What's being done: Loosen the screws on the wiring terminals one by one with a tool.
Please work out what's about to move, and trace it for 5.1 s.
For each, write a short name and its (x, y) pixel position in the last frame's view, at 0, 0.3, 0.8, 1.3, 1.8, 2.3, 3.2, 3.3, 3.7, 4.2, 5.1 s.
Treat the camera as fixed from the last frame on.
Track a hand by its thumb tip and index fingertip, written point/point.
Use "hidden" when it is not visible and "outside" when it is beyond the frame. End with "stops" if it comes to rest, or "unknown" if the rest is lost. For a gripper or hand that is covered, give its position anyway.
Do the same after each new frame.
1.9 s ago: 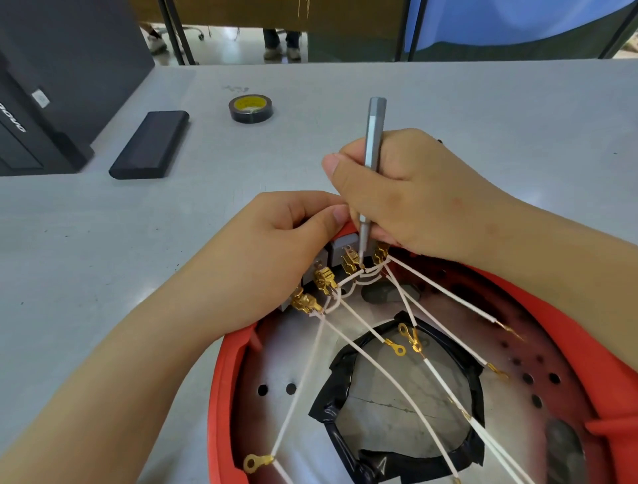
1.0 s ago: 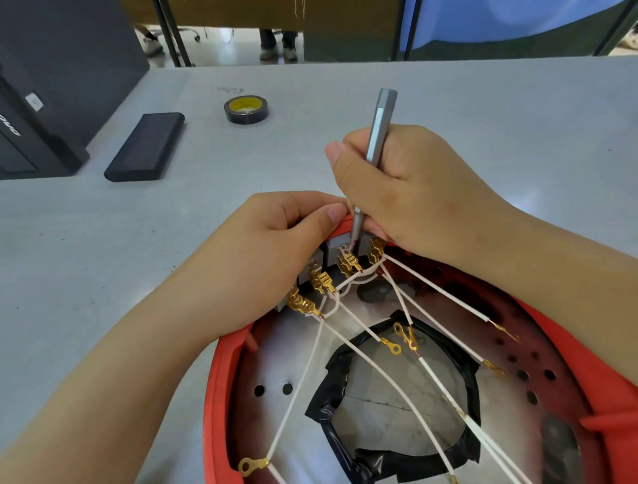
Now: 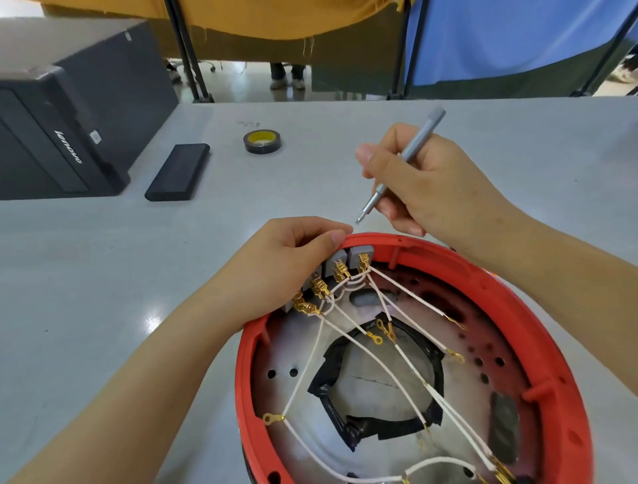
silver precision screwdriver: (402, 163) (410, 200) (408, 209) (406, 219) (408, 226) (400, 246) (405, 228) (405, 229) (404, 232) (401, 217) (401, 223)
round cooker body with red rim: (404, 384) (411, 407) (414, 405) (412, 399) stops
left hand: (344, 228)/(363, 231) (330, 243)/(350, 242) (353, 229)/(366, 252) (359, 230)/(384, 251) (361, 231)/(380, 256) (359, 230)/(369, 260) (359, 231)/(380, 253) (358, 231)/(379, 252) (359, 230)/(377, 253) (358, 230)/(377, 255) (358, 231)/(373, 257)
right hand: (358, 145)/(372, 176) (347, 198)/(388, 223) (341, 216)/(390, 228) (353, 211)/(395, 233) (350, 215)/(392, 238) (348, 217)/(392, 245) (349, 207)/(391, 244) (348, 207)/(392, 244) (348, 212)/(390, 246) (350, 209)/(388, 237) (342, 217)/(379, 239)

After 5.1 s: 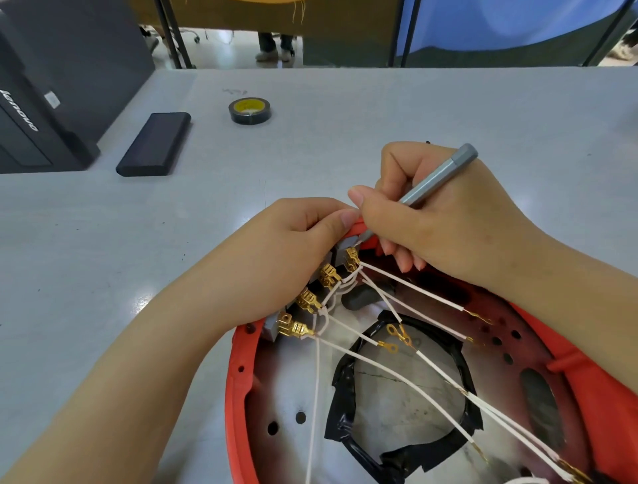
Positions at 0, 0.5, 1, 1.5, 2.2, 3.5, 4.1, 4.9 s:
silver precision screwdriver: (415, 196) (396, 183) (387, 170) (400, 176) (382, 171) (389, 195) (375, 167) (368, 172)
left hand: (362, 206)/(379, 237) (362, 205)/(381, 238) (364, 204)/(388, 234) (362, 202)/(383, 238) (362, 204)/(384, 239) (352, 203)/(353, 248) (352, 206)/(373, 239) (349, 206)/(369, 246)
right hand: (344, 189)/(388, 215) (334, 175)/(381, 210) (329, 169)/(375, 202) (334, 166)/(375, 206) (329, 156)/(372, 198) (326, 171)/(366, 202) (329, 147)/(363, 198) (318, 154)/(351, 200)

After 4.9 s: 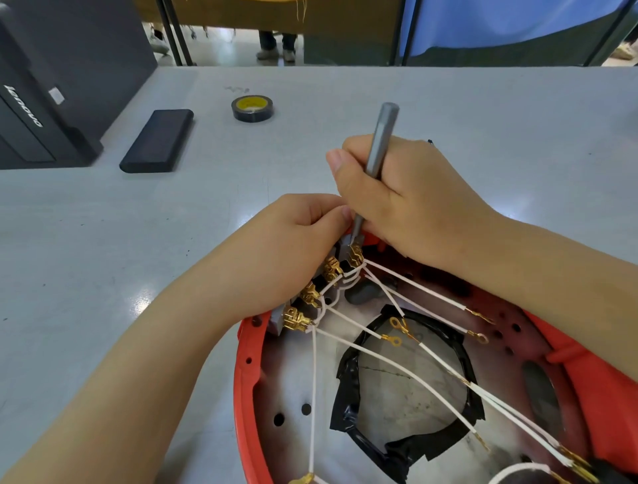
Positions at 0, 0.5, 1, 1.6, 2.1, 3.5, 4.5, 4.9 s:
silver precision screwdriver: (374, 170) (364, 165) (367, 167) (388, 184) (385, 176) (384, 172) (388, 172) (370, 167)
left hand: (354, 203)/(373, 243) (351, 207)/(369, 239) (353, 205)/(376, 236) (357, 199)/(357, 243) (356, 203)/(363, 245) (356, 205)/(372, 247) (357, 209)/(371, 245) (353, 208)/(375, 239)
right hand: (324, 152)/(356, 197) (323, 150)/(362, 196) (327, 150)/(362, 197) (327, 159)/(370, 191) (328, 159)/(368, 202) (334, 151)/(368, 197) (334, 154)/(364, 200) (328, 150)/(363, 197)

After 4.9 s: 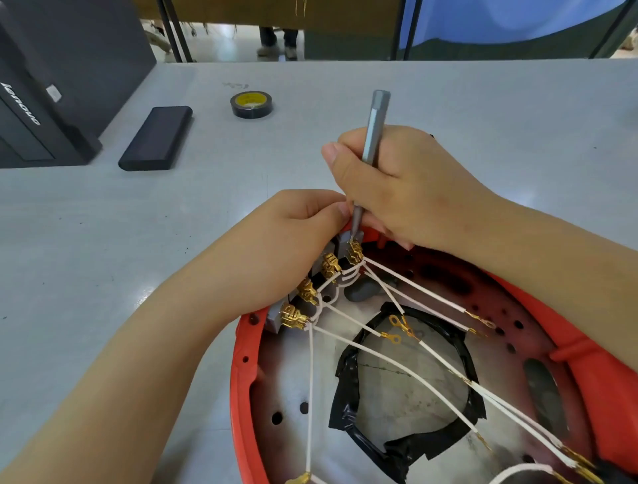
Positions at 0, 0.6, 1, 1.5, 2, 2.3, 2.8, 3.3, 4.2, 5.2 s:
silver precision screwdriver: (368, 161) (370, 164) (397, 163) (377, 163) (392, 162) (390, 165) (389, 167) (442, 121) (455, 242) (534, 167)
round cooker body with red rim: (428, 386) (425, 386) (427, 389) (428, 390) (427, 389) (426, 389) (425, 389) (429, 385) (433, 387) (438, 397)
white daisy-chain wire with brass terminals: (319, 290) (319, 290) (319, 290) (319, 290) (319, 290) (319, 290) (319, 290) (319, 290) (372, 268) (411, 202)
left hand: (351, 203)/(374, 235) (352, 202)/(377, 232) (353, 206)/(381, 234) (363, 199)/(390, 223) (359, 199)/(387, 225) (355, 204)/(387, 229) (356, 202)/(386, 227) (356, 203)/(386, 221) (358, 202)/(388, 220) (403, 265)/(407, 223)
right hand: (325, 144)/(361, 191) (325, 143)/(361, 193) (347, 144)/(384, 194) (339, 145)/(375, 196) (350, 142)/(385, 190) (347, 147)/(381, 193) (346, 151)/(380, 197) (374, 102)/(389, 130) (401, 271)/(414, 261) (457, 175)/(503, 167)

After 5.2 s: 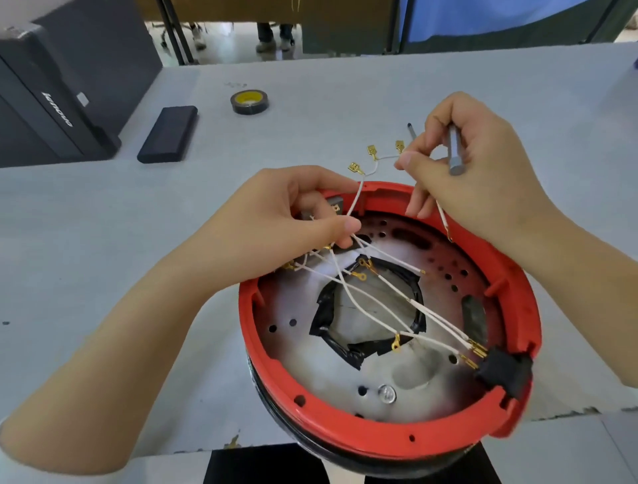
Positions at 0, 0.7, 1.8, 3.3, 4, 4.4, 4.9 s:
silver precision screwdriver: (455, 145) (470, 185) (417, 150) (386, 150) (382, 160) (384, 159) (373, 151)
round cooker body with red rim: (387, 314) (389, 316) (396, 304) (392, 291) stops
white daisy-chain wire with brass terminals: (365, 175) (379, 229) (417, 228) stops
left hand: (360, 220)/(365, 191) (346, 206)/(349, 182) (309, 188)/(331, 192) (334, 191)/(341, 194) (321, 172)/(327, 184) (325, 181)/(327, 193) (330, 199)/(328, 206)
right hand: (404, 154)/(430, 146) (439, 211)/(450, 201) (369, 129)/(367, 164) (341, 138)/(386, 154) (370, 172)/(356, 172) (367, 159)/(366, 164) (345, 150)/(354, 169)

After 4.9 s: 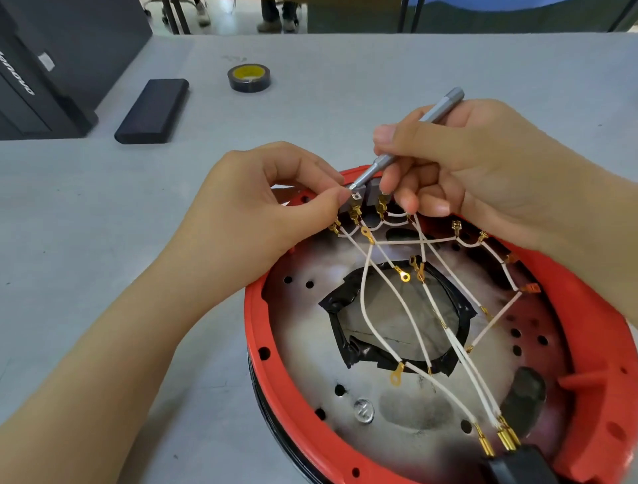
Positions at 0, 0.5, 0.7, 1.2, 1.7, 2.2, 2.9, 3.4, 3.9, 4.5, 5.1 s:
silver precision screwdriver: (409, 137) (410, 152) (412, 150) hidden hidden hidden (392, 156) (395, 158) (394, 158) (387, 147) (390, 157)
left hand: (347, 197)/(346, 206) (313, 176)/(341, 179) (311, 177)/(342, 178) unknown
right hand: (371, 134)/(380, 159) (367, 148)/(403, 165) (370, 147)/(393, 174) unknown

